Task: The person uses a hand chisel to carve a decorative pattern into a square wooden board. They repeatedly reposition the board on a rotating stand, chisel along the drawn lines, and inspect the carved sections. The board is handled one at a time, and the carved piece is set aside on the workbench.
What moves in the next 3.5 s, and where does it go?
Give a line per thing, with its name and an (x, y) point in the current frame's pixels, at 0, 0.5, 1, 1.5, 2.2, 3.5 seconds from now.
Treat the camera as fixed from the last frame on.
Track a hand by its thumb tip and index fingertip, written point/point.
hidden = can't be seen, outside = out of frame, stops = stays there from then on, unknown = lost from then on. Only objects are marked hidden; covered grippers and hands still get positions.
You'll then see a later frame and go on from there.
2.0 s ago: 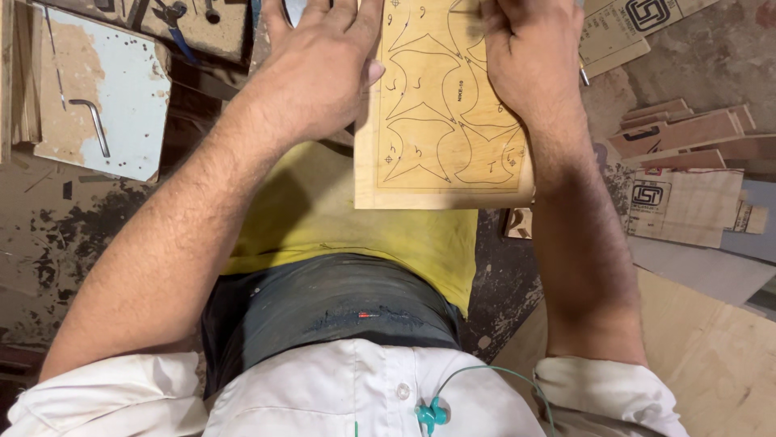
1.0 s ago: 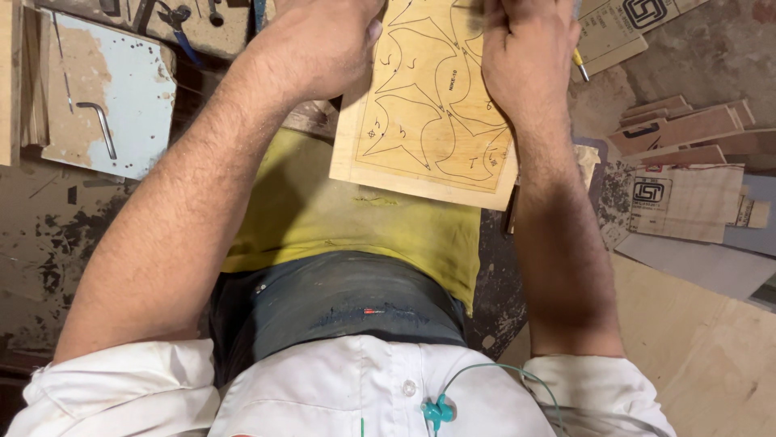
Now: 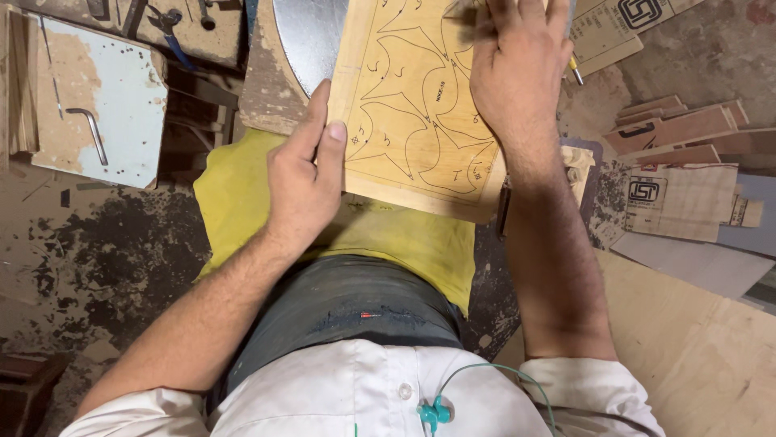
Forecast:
square wooden board with drawn pattern: (433, 85) (427, 91) (424, 83) (424, 79) (421, 74) (422, 60)
left hand: (338, 126)/(322, 83) (330, 113)/(318, 72) (321, 87)/(314, 46) (322, 75)/(315, 35) (317, 50)/(313, 15) (311, 17)/(315, 13)
right hand: (489, 24)/outside (493, 28)/(485, 2) (494, 30)/outside (495, 27)/outside (495, 32)/outside (495, 26)/outside

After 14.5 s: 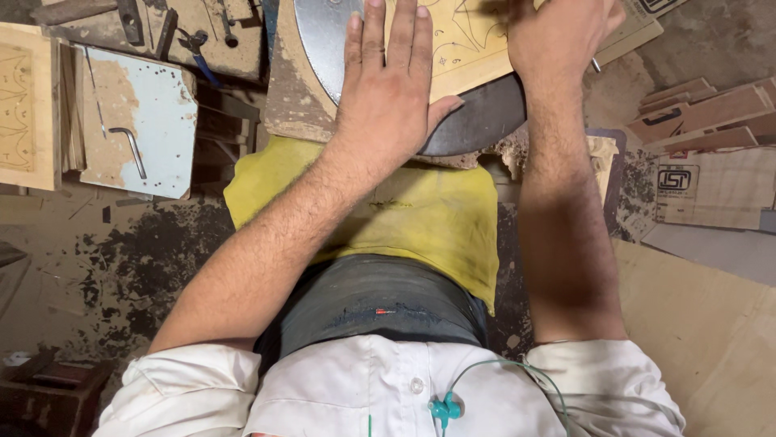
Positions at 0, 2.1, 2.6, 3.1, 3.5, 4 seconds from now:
square wooden board with drawn pattern: (467, 18) (443, 13) (451, 21) (521, 36) (540, 64) (537, 72)
left hand: (457, 102)/(420, 12) (444, 116)/(406, 25) (433, 115)/(410, 27) (396, 78)/(433, 7) (432, 84)/(428, 26) (432, 78)/(434, 20)

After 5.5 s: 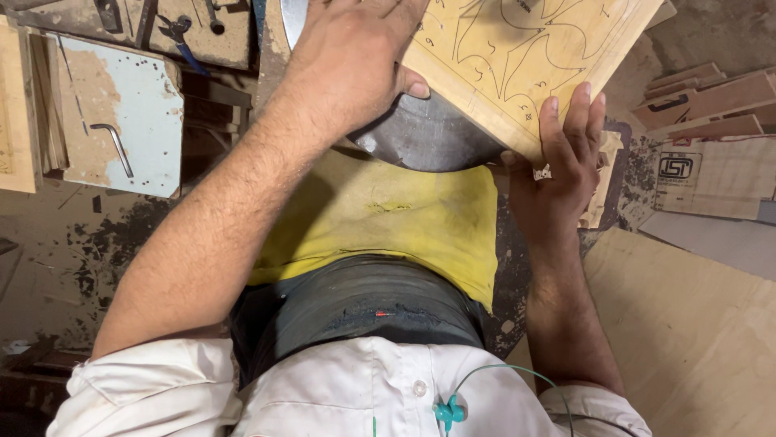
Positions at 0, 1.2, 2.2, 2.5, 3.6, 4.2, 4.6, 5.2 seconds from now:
square wooden board with drawn pattern: (533, 30) (529, 28) (515, 21) (515, 22) (516, 20) (519, 18) (522, 19) (524, 14)
left hand: (431, 90)/outside (429, 81)/(417, 10) (418, 77)/(400, 21) (420, 76)/(402, 25) (423, 73)/(395, 37) (422, 66)/(391, 34) (424, 65)/(391, 29) (426, 63)/(395, 25)
right hand: (506, 140)/(545, 103) (497, 142)/(543, 101) (503, 142)/(537, 90) (502, 142)/(537, 90) (505, 136)/(535, 83) (504, 130)/(538, 77) (507, 131)/(540, 78) (540, 112)/(575, 69)

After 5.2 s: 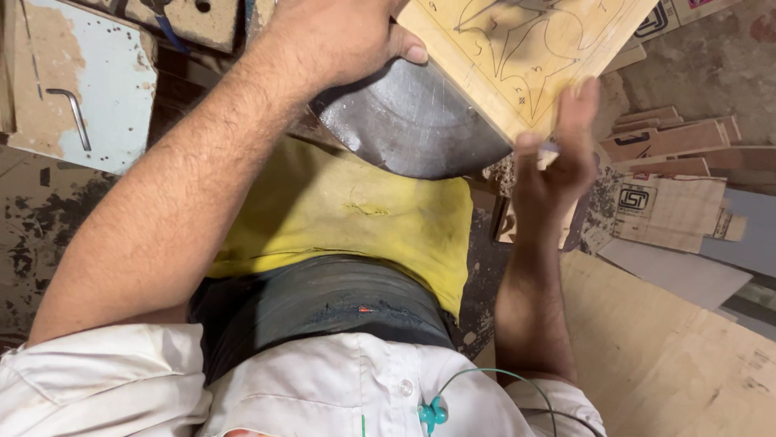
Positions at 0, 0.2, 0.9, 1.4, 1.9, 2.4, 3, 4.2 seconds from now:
square wooden board with drawn pattern: (531, 19) (532, 19) (528, 24) (528, 11) (519, 22) (508, 14) (497, 1) (518, 10)
small cut-out wooden piece: hidden hidden hidden hidden hidden hidden outside (164, 92)
left hand: (430, 53)/(403, 9) (431, 54)/(417, 4) (427, 58)/outside (432, 60)/outside (424, 60)/outside (426, 64)/outside outside (166, 104)/(156, 83)
right hand: (533, 120)/(571, 83) (575, 108)/(590, 87) (565, 49)/(549, 43) (556, 107)/(514, 121) (561, 112)/(514, 110) (568, 107)/(522, 103) (575, 105)/(528, 98) (551, 117)/(521, 138)

